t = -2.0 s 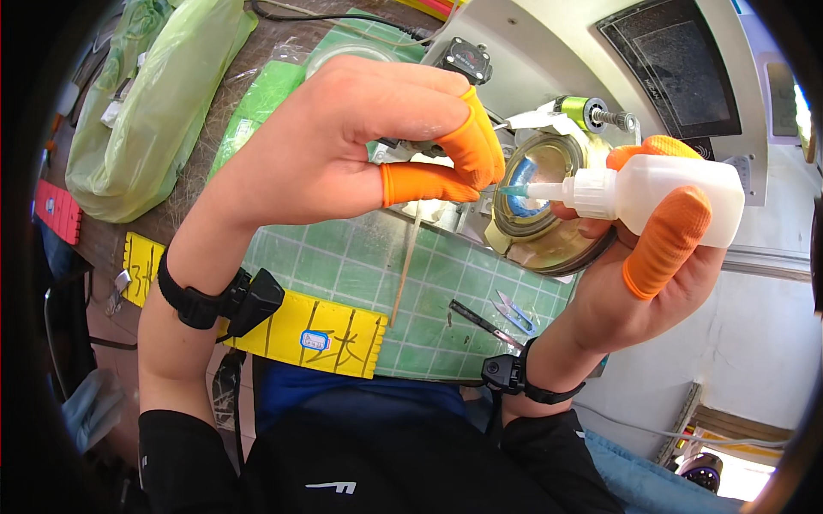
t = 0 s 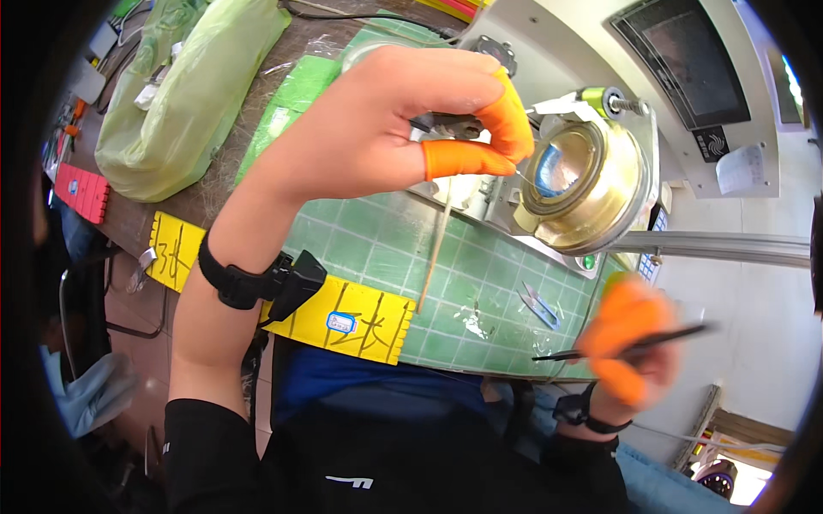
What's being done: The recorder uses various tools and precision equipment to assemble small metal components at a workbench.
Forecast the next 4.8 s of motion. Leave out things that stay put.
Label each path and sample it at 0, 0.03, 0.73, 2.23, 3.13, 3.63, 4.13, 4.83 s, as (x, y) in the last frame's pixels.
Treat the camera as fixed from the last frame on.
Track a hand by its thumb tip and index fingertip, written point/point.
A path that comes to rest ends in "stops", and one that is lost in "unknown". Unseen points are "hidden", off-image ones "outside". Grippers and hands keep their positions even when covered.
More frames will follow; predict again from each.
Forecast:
long black metal blade tool: (626, 343) (656, 348) (660, 204) (748, 357) (515, 324) stops
thin fishing line: (525, 177) (529, 178) (529, 165) hidden hidden hidden hidden (411, 460)
left hand: (491, 175)/(492, 150) (492, 176)/(493, 152) (493, 171)/(494, 151) (492, 182)/(498, 157) (512, 143)/(531, 134) unknown
right hand: (576, 361)/(594, 335) (615, 368)/(642, 334) (603, 192)/(627, 163) (679, 349)/(696, 308) (640, 277)/(654, 274) (613, 332)/(641, 293) (525, 355)/(527, 332) (421, 479)/(425, 446)

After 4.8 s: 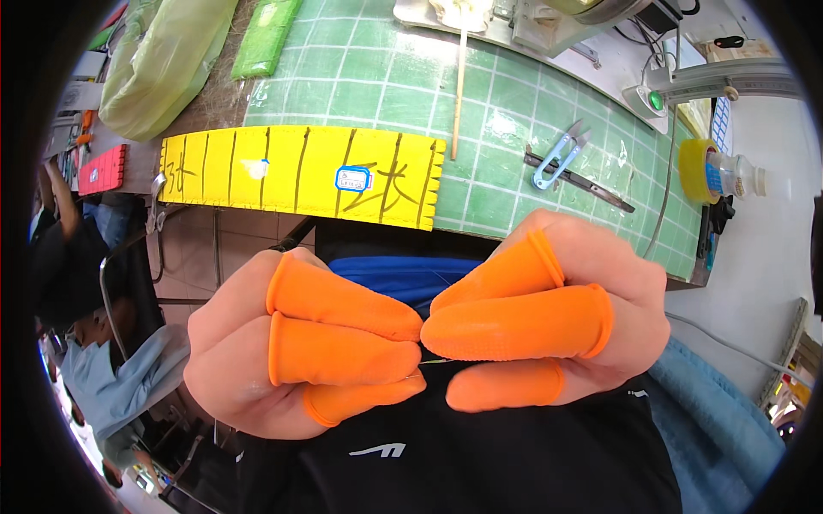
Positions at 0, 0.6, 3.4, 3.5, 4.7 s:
thin fishing line: (433, 361) (465, 372) hidden hidden hidden
left hand: (428, 394)/(393, 347) (462, 374)/(425, 336) (278, 224)/(269, 203) (280, 225)/(272, 204) outside
right hand: (452, 399)/(449, 325) (463, 389)/(492, 343) (419, 212)/(391, 149) (418, 212)/(390, 149) (556, 216)/(563, 182)

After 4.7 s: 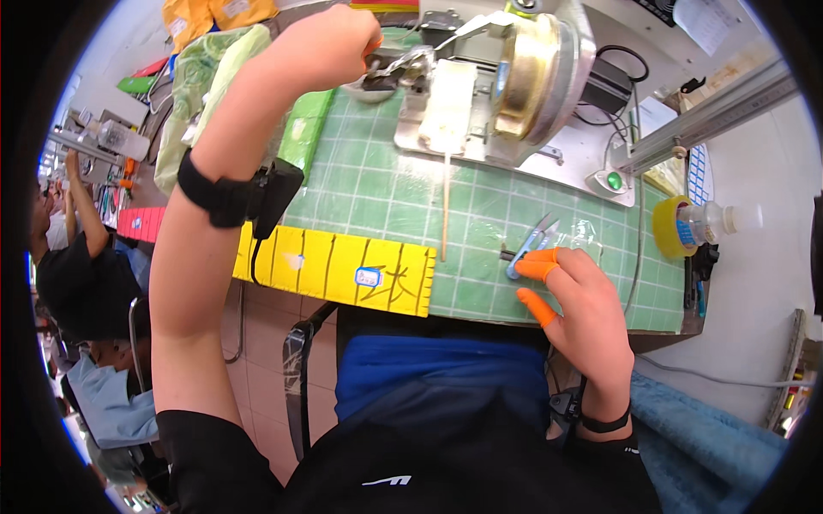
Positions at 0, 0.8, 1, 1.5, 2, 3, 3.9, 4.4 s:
left hand: (362, 62)/(366, 47) (352, 57)/(351, 54) (347, 53)/(346, 49) (352, 44)/(351, 40) (356, 43)/(356, 39) (344, 144)/(350, 108) (279, 198)/(278, 120) (363, 53)/(364, 39)
right hand: (527, 296)/(528, 269) (493, 308)/(493, 289) (477, 300)/(476, 280) (461, 283)/(455, 229) (447, 284)/(446, 226) (442, 250)/(442, 195) (321, 204)/(312, 159) (407, 122)/(409, 105)

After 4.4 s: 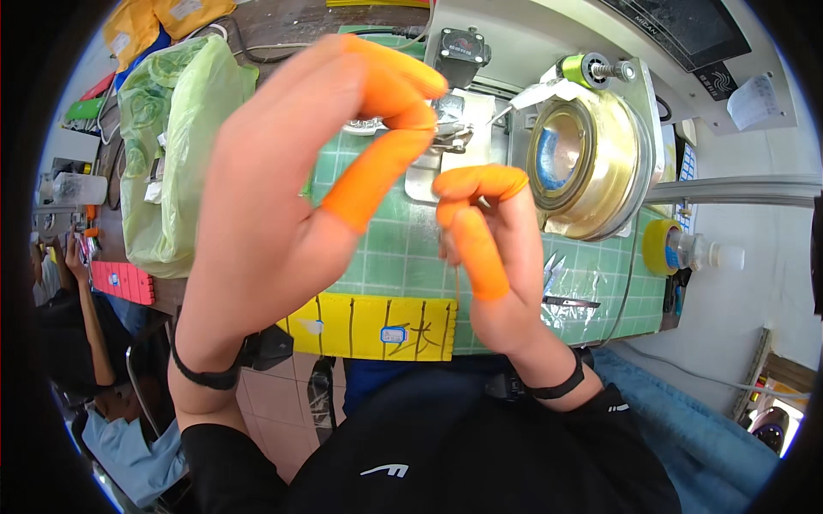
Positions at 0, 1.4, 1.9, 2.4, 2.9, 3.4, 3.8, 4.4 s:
left hand: (393, 145)/(398, 127) (409, 137)/(435, 114) (412, 164)/(437, 141) (422, 152)/(441, 143) (419, 158)/(432, 148) (337, 179)/(357, 169) (371, 199)/(368, 201) (437, 314)/(453, 287)
right hand: (446, 224)/(441, 192) (453, 143)/(472, 136) (455, 145)/(473, 135) (454, 140)/(466, 134) (500, 142)/(470, 128) (551, 314)/(517, 336) (550, 335)/(516, 346) (809, 203)/(807, 202)

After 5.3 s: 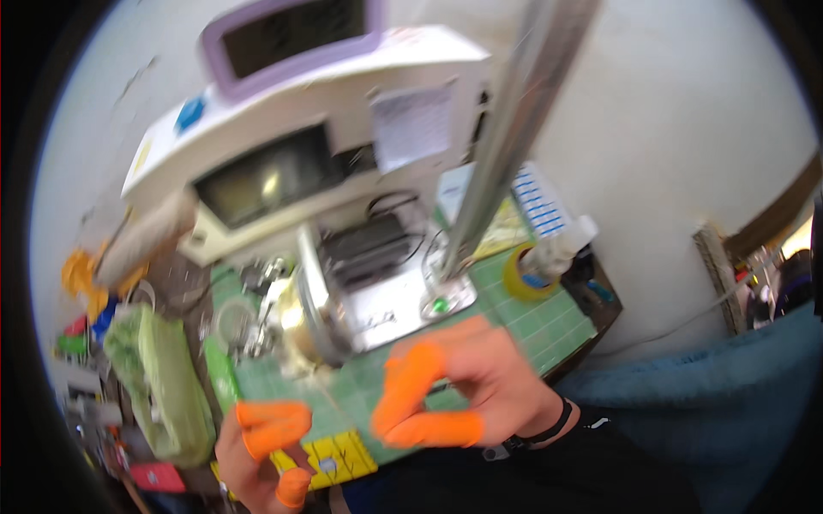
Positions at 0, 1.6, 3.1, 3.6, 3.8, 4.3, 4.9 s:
left hand: (314, 472)/(294, 415) (300, 456)/(294, 434) (300, 446)/(296, 426) (304, 444)/(302, 423) (339, 436)/(336, 421) (408, 504)/(394, 415) (323, 501)/(317, 473)
right hand: (408, 422)/(403, 403) (605, 172)/(587, 157) (571, 182)/(568, 164) (564, 198)/(563, 186) (566, 217)/(565, 207) (398, 426)/(396, 417) (504, 141)/(554, 125)

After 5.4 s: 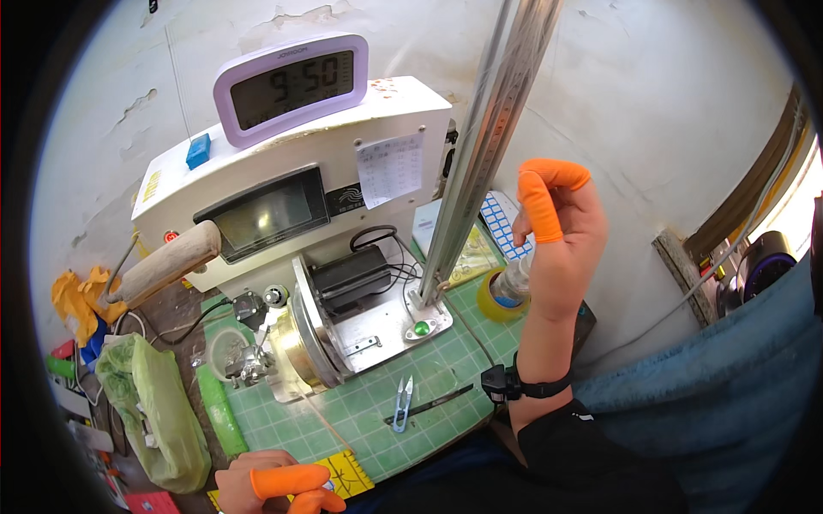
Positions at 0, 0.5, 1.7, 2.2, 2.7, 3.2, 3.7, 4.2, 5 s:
left hand: (320, 489)/(316, 465) (325, 484)/(320, 461) (328, 452)/(316, 438) (228, 399)/(214, 371) (251, 372)/(242, 355) (220, 397)/(216, 382) (237, 403)/(233, 394) (238, 377)/(235, 360) (222, 390)/(221, 371)
right hand: (523, 180)/(528, 172) (557, 213)/(538, 207) (317, 480)/(276, 459) (357, 319)/(357, 313) (334, 328)/(331, 316) (383, 312)/(380, 299) (410, 301)/(413, 291) (461, 277)/(457, 265) (470, 294)/(468, 285)

